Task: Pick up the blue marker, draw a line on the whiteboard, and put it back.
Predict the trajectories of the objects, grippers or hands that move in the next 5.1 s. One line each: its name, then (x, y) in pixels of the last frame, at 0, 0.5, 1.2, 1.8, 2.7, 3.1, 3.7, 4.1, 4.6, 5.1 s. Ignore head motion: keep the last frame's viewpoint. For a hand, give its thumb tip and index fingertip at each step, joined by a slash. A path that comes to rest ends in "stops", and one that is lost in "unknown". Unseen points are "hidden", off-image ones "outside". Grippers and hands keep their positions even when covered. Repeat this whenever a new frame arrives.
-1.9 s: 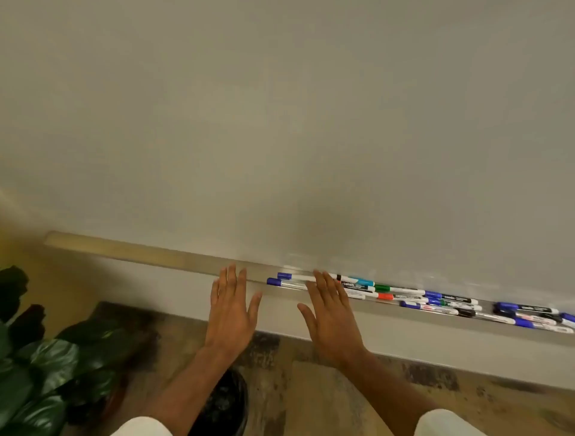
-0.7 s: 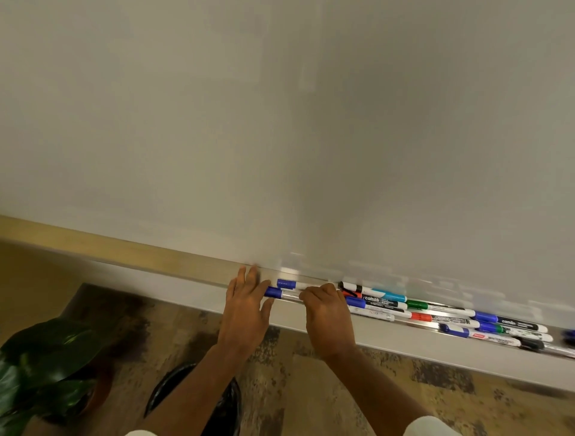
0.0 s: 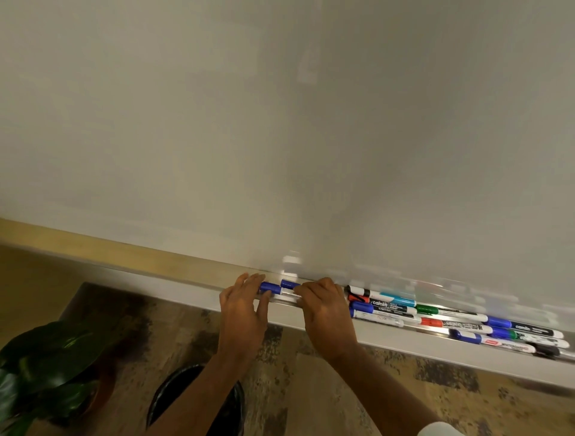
blue-capped white marker: (287, 293) (294, 280) (410, 256) hidden hidden hidden hidden hidden hidden hidden
left hand: (268, 291)/(263, 280) (272, 278)/(271, 268) (379, 214)/(397, 197) unknown
right hand: (298, 307)/(297, 290) (311, 289)/(308, 275) (448, 234)/(396, 294) unknown

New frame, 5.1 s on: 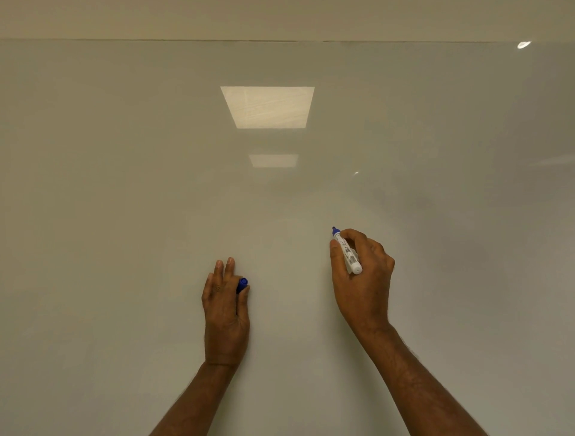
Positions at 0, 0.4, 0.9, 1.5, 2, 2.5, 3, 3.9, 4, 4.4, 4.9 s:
blue-capped white marker: (347, 251) (348, 257) (364, 283) (373, 311) (345, 370) (307, 434) outside outside outside outside outside
left hand: (244, 286)/(233, 265) (245, 286)/(240, 270) (246, 286)/(238, 268) (246, 285)/(238, 268) (256, 315)/(256, 298) (252, 353)/(267, 353) (274, 387)/(284, 390) outside outside outside outside
right hand: (337, 243)/(338, 237) (338, 251)/(340, 247) (355, 274)/(354, 269) (364, 301)/(361, 300) (335, 358)/(325, 349) (304, 409)/(285, 395) (302, 420)/(277, 412) outside outside outside outside

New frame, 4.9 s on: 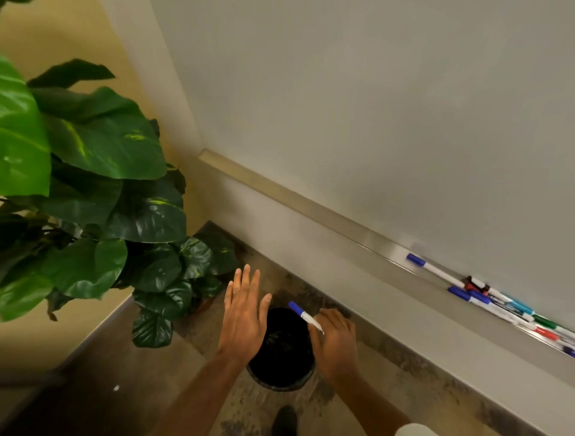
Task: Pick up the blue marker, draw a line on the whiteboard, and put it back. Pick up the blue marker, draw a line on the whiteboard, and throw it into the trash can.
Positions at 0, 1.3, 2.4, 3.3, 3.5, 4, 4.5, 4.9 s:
blue-capped white marker: (306, 317) (315, 340) hidden hidden hidden hidden hidden hidden
blue-capped white marker: (435, 271) (435, 271) (425, 265) outside outside hidden hidden hidden
left hand: (267, 295)/(256, 271) (325, 282)/(315, 258) (406, 267)/(394, 242) outside outside unknown
right hand: (314, 326)/(315, 323) (377, 300)/(383, 289) (416, 285)/(421, 264) outside outside unknown

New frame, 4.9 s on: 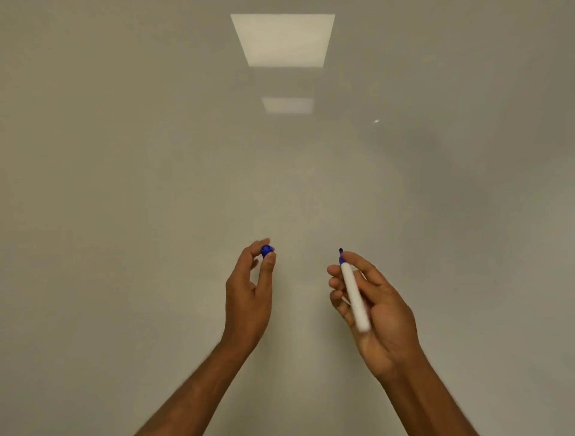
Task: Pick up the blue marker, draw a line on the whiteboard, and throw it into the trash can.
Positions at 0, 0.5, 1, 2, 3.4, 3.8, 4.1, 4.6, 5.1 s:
blue-capped white marker: (354, 293) (401, 219) (385, 194) (379, 232) (358, 297) (310, 319) (288, 336) (235, 371) outside
left hand: (271, 255)/(271, 242) (296, 201)/(296, 192) (312, 183)/(309, 170) (313, 182)/(307, 168) (277, 253)/(284, 247) (266, 284)/(277, 269) (250, 297)/(263, 286) (198, 349)/(213, 332) outside
right hand: (350, 275)/(338, 259) (389, 203)/(381, 204) (371, 186)/(375, 181) (368, 223)/(368, 222) (339, 305)/(325, 286) (302, 319)/(288, 300) (280, 333)/(263, 319) (234, 378)/(234, 371) outside

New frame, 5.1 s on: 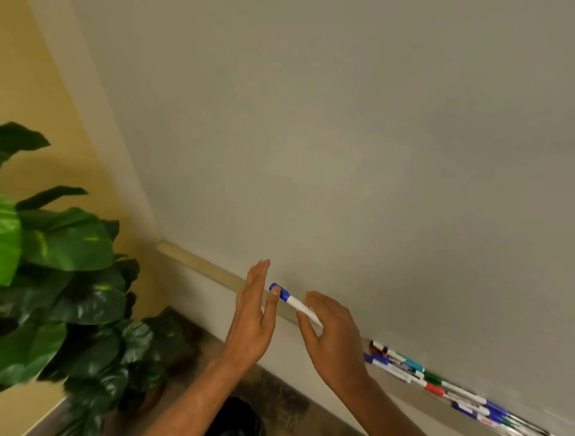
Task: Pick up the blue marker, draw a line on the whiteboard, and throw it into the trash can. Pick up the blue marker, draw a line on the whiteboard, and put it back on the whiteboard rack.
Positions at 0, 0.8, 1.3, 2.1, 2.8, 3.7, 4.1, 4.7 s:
blue-capped white marker: (298, 305) (208, 401) outside hidden hidden hidden hidden hidden
blue-capped white marker: (387, 369) (387, 369) (387, 369) (387, 369) (387, 369) (380, 370) (378, 370) (379, 355)
left hand: (278, 288)/(269, 259) (175, 391)/(174, 369) (183, 385)/(180, 363) (300, 361)/(294, 332) (382, 371)/(371, 339) (366, 356)/(357, 337) (364, 353)/(356, 337) (364, 344)/(359, 331)
right hand: (297, 316)/(302, 301) (218, 416)/(222, 408) (229, 392)/(240, 381) (321, 376)/(329, 356) (411, 392)/(421, 375) (368, 380)/(361, 356) (363, 376)/(359, 354) (366, 358)/(366, 341)

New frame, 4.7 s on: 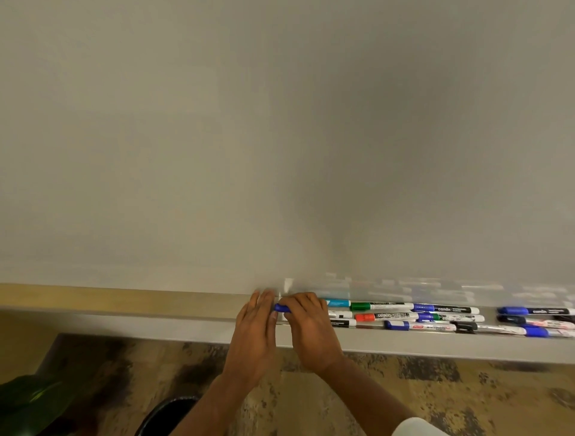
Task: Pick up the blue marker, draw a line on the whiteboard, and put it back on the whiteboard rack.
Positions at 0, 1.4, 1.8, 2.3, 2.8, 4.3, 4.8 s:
blue-capped white marker: (300, 309) (440, 227) outside hidden hidden hidden hidden
left hand: (276, 311)/(270, 291) (444, 46)/(471, 103) unknown
right hand: (286, 320)/(279, 302) (482, 65)/(398, 190) unknown

